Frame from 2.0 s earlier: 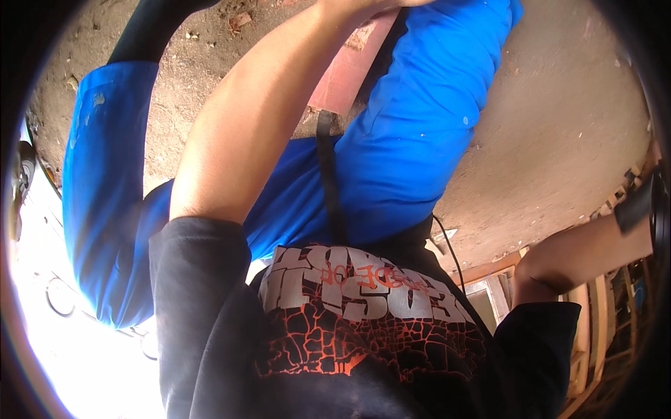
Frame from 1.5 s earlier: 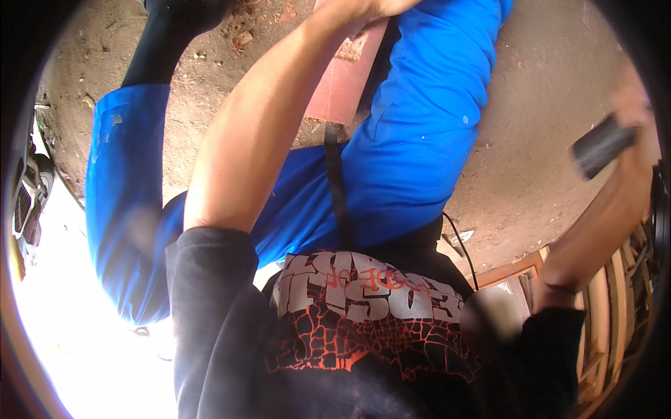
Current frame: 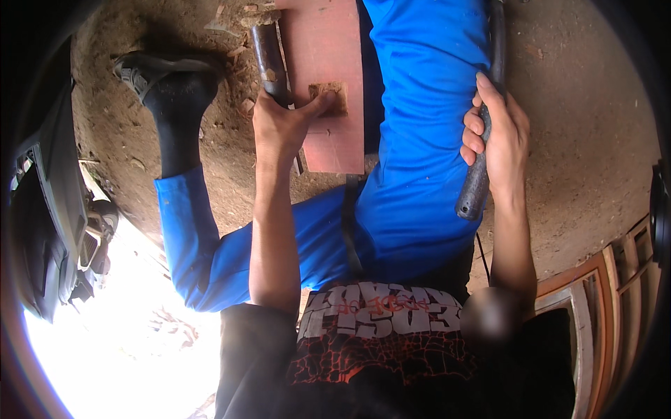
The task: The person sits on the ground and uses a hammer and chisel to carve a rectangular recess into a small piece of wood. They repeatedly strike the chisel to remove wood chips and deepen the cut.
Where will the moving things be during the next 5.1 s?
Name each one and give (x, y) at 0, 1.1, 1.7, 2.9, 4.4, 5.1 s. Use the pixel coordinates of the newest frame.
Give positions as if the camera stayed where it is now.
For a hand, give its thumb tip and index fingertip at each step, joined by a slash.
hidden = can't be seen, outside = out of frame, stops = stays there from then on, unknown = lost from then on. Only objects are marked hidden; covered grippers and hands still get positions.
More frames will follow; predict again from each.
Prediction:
wooden-handled chisel: (274, 84) (168, 90) (194, 100) (291, 168) (383, 20) outside
left hand: (333, 96)/(296, 98) (180, 76)/(221, 96) (234, 59)/(240, 95) (332, 127)/(323, 126) (401, 31)/(382, 32) outside/(391, 1)

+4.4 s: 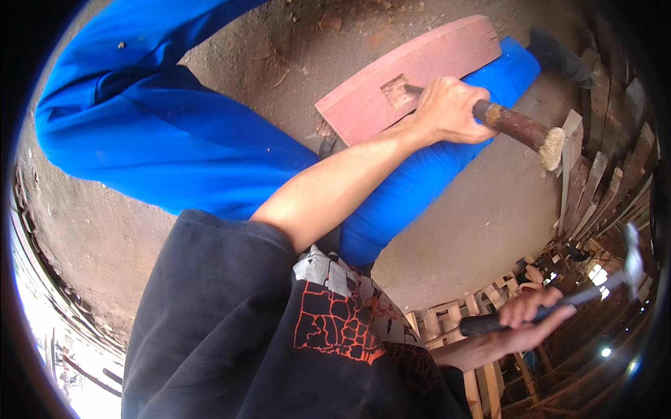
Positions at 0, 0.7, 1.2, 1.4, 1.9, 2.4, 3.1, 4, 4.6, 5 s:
wooden-handled chisel: (484, 111) (488, 102) (491, 101) (489, 101) (491, 102) (491, 105) (488, 101) (487, 96) (485, 118) (474, 217)
ball-peen hammer with black grip: (561, 305) (592, 273) (576, 230) (606, 255) (610, 255) (609, 254) (598, 239) (596, 223) (588, 226) (484, 176)
left hand: (488, 122)/(472, 109) (492, 113)/(478, 103) (484, 111)/(475, 105) (485, 110)/(476, 105) (484, 109)/(476, 106) (476, 112)/(473, 107) (476, 110)/(473, 103) (478, 107)/(474, 99) (479, 133)/(479, 122) (467, 227)/(478, 207)
right hand: (572, 312)/(549, 298) (605, 269)/(585, 264) (589, 236)/(564, 243) (616, 251)/(596, 248) (622, 250)/(603, 244) (615, 250)/(600, 246) (600, 234)/(578, 237) (599, 213)/(581, 220) (597, 224)/(583, 218) (470, 172)/(457, 169)

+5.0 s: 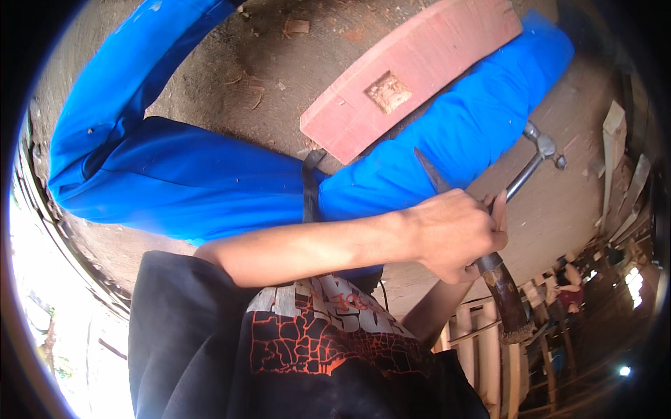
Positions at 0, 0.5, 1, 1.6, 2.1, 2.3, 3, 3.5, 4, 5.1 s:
wooden-handled chisel: (481, 251) (479, 214) (474, 194) (460, 186) (449, 181) (461, 163) (480, 153) (487, 137) (491, 138) (505, 135)
ball-peen hammer with black grip: (510, 193) (494, 173) (495, 167) (495, 172) (495, 186) (539, 237) (555, 380) (553, 381) (557, 389) (544, 332)
left hand: (470, 262)/(487, 241) (485, 224)/(489, 203) (487, 217)/(486, 196) (482, 186)/(473, 169) (466, 182)/(452, 170) (483, 165)/(459, 156) (500, 146)/(475, 145) (494, 140)/(492, 130) (494, 145)/(492, 134) (495, 138)/(497, 125)
right hand: (493, 188)/(480, 181) (475, 191)/(471, 165) (493, 185)/(491, 173) (485, 169)/(475, 166) (500, 188)/(478, 181) (535, 257)/(510, 243) (544, 392)/(531, 365) (551, 394)/(533, 366) (554, 392)/(538, 360) (548, 340)/(520, 322)

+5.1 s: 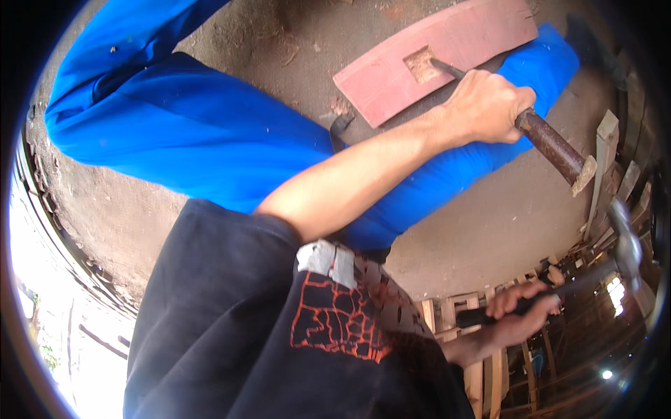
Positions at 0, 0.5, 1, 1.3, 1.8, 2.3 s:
wooden-handled chisel: (520, 116) (524, 110) (522, 104) (521, 104) (526, 130) (538, 76)
ball-peen hammer with black grip: (558, 295) (590, 327) (566, 290) (542, 249) (488, 191) (472, 182)
left hand: (511, 118)/(513, 107) (517, 116)/(517, 105) (513, 111)/(513, 100) (516, 108)/(518, 98) (542, 159)/(543, 143) (570, 95)/(564, 83)
right hand: (562, 302)/(534, 287) (600, 332)/(582, 307) (579, 296)/(554, 276) (556, 252)/(526, 247) (492, 197)/(463, 202) (477, 182)/(450, 188)

